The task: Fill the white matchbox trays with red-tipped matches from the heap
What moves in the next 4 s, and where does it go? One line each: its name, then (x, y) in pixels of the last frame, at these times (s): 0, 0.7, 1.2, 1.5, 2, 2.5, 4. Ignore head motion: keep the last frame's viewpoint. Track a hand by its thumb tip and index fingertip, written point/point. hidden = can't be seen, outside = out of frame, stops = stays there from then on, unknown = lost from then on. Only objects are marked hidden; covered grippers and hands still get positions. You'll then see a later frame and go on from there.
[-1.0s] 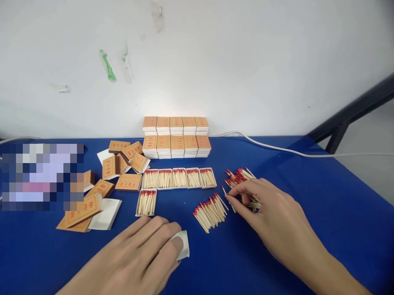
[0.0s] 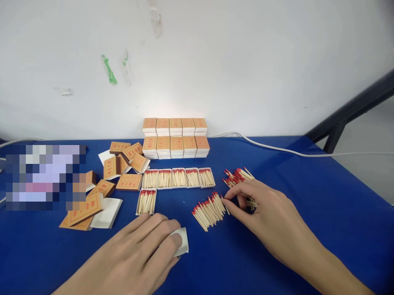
right hand: (228, 199)/(230, 203) (228, 178)/(228, 181) (218, 184)/(225, 193) (226, 177)/(232, 187) (230, 187)/(232, 193) (225, 185)/(233, 198) (221, 192)/(229, 201)

